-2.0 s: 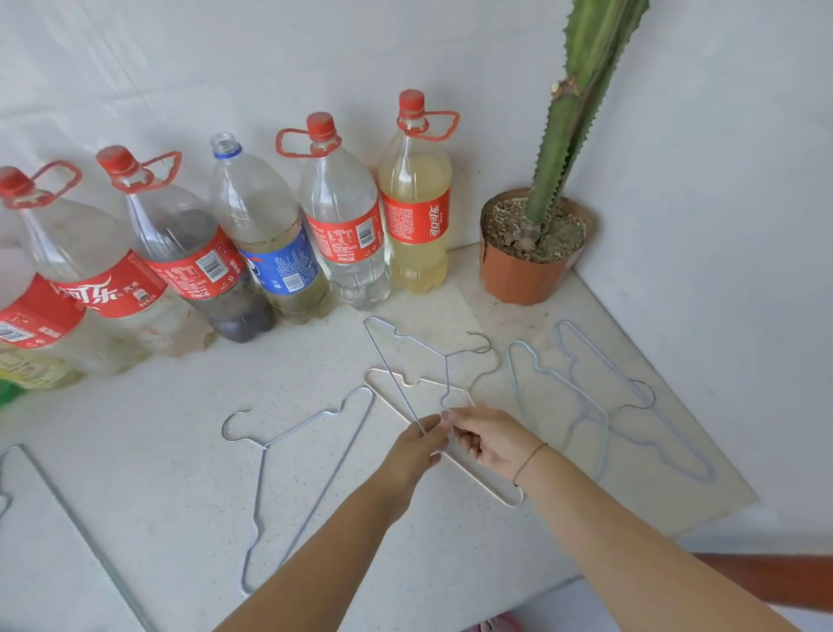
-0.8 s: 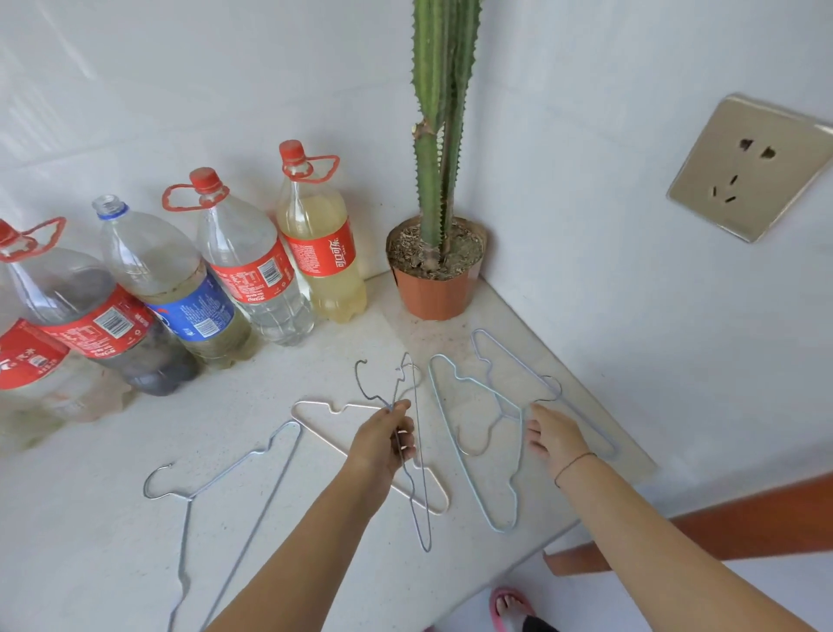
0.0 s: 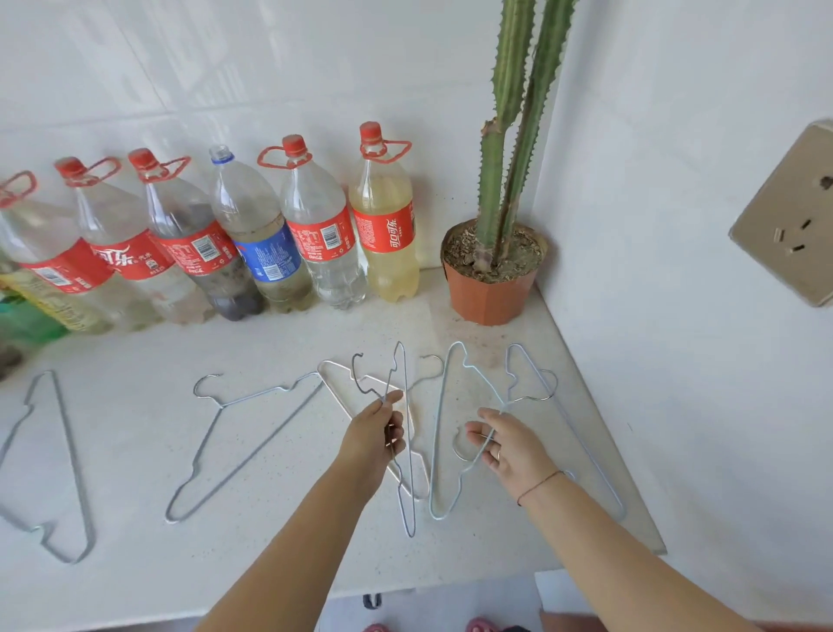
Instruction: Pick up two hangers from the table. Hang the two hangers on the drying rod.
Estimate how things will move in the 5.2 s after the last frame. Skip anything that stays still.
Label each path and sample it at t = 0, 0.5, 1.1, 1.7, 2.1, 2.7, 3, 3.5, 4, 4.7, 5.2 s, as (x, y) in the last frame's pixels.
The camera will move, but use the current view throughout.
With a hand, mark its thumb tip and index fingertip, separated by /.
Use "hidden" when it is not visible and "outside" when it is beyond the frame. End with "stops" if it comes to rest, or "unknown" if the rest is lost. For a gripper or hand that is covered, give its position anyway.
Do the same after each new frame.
gray-purple wire hanger: (402, 437) (290, 500) outside hidden hidden hidden hidden hidden hidden hidden hidden
light blue wire hanger: (462, 424) (438, 457) outside hidden hidden hidden hidden hidden hidden hidden hidden
left hand: (388, 406)/(406, 395) (280, 473)/(292, 444) outside unknown
right hand: (484, 414)/(478, 412) (409, 412)/(391, 403) outside unknown

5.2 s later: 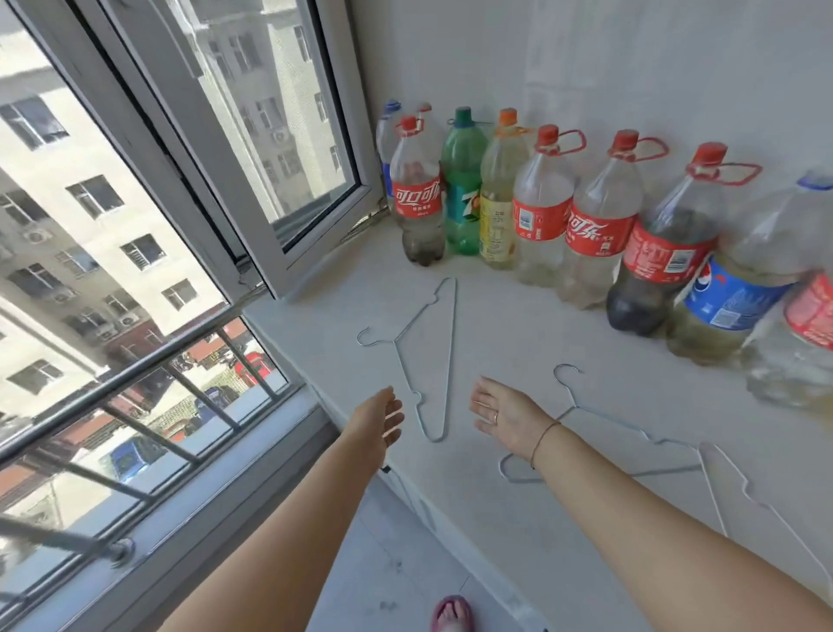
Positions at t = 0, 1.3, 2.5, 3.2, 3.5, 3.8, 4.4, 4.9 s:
pale mint wire hanger: (426, 356) (442, 360) (490, 420) (480, 428) (481, 425) (491, 429) (216, 348) outside
blue-gray wire hanger: (599, 446) (593, 453) (578, 430) (566, 425) (567, 417) (554, 409) (336, 225) outside
left hand: (394, 390)/(401, 398) (442, 356)/(456, 351) (523, 411)/(532, 422) (518, 412)/(520, 424) (503, 408)/(513, 418) (491, 408)/(496, 389) (115, 231)/(148, 195) unknown
right hand: (475, 376)/(470, 386) (570, 386)/(553, 389) (541, 412)/(535, 415) (544, 411)/(529, 421) (537, 408)/(528, 408) (537, 405)/(530, 387) (294, 176)/(237, 160) unknown

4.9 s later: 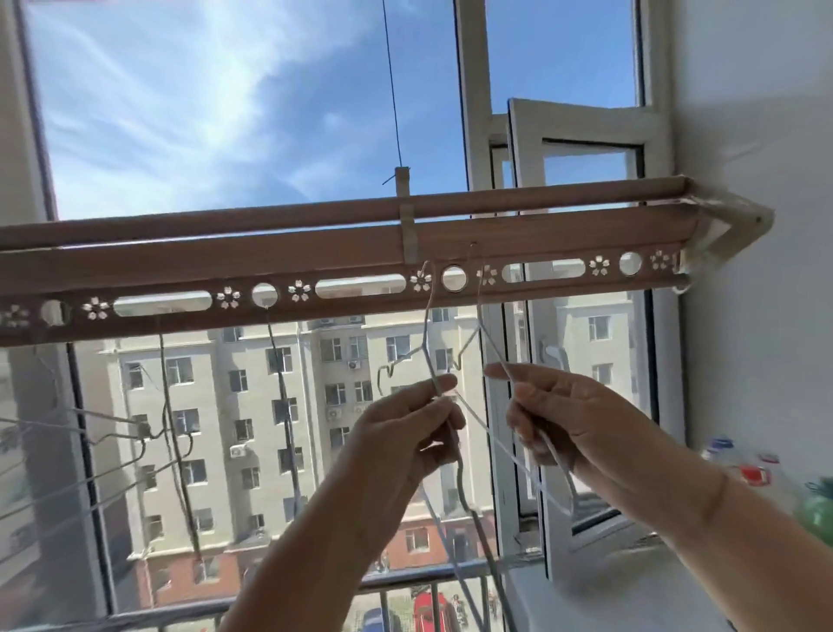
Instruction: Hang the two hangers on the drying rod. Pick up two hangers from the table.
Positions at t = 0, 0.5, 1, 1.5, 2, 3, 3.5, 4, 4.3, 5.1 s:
pale mint wire hanger: (449, 476) (421, 460) (407, 481) (385, 450) stops
blue-gray wire hanger: (508, 410) (477, 415) (470, 431) (461, 428) stops
left hand: (449, 404)/(465, 380) (410, 401)/(426, 378) (387, 406)/(411, 404) (392, 575)/(407, 574) outside unknown
right hand: (507, 390)/(479, 372) (477, 404)/(454, 390) (483, 416)/(461, 409) (611, 606)/(586, 588) outside unknown

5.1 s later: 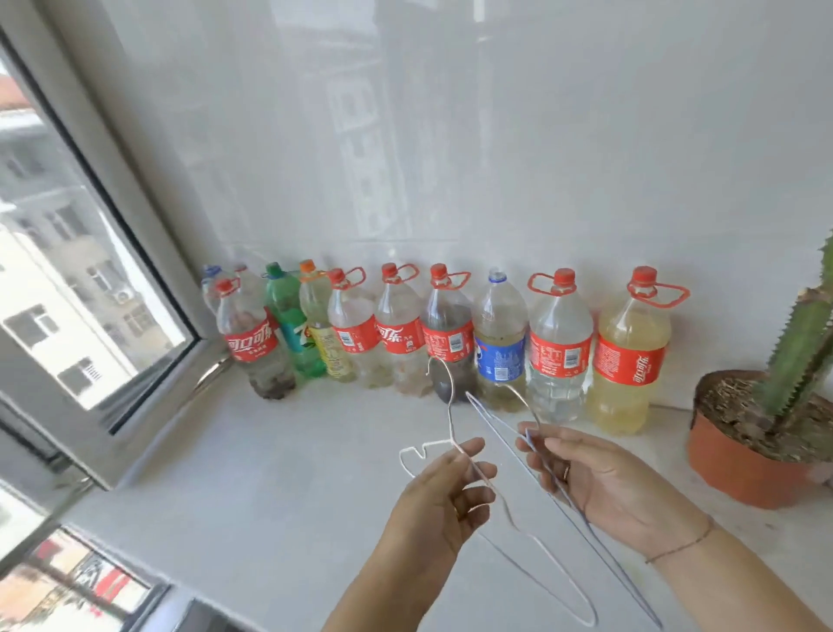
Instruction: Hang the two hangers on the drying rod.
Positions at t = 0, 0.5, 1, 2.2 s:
pinkish white wire hanger: (488, 521) (81, 386) outside outside
lavender blue wire hanger: (560, 502) (91, 330) outside outside
left hand: (468, 458)/(488, 449) (9, 324)/(46, 289) outside outside
right hand: (546, 446)/(518, 430) (72, 238)/(59, 236) outside outside

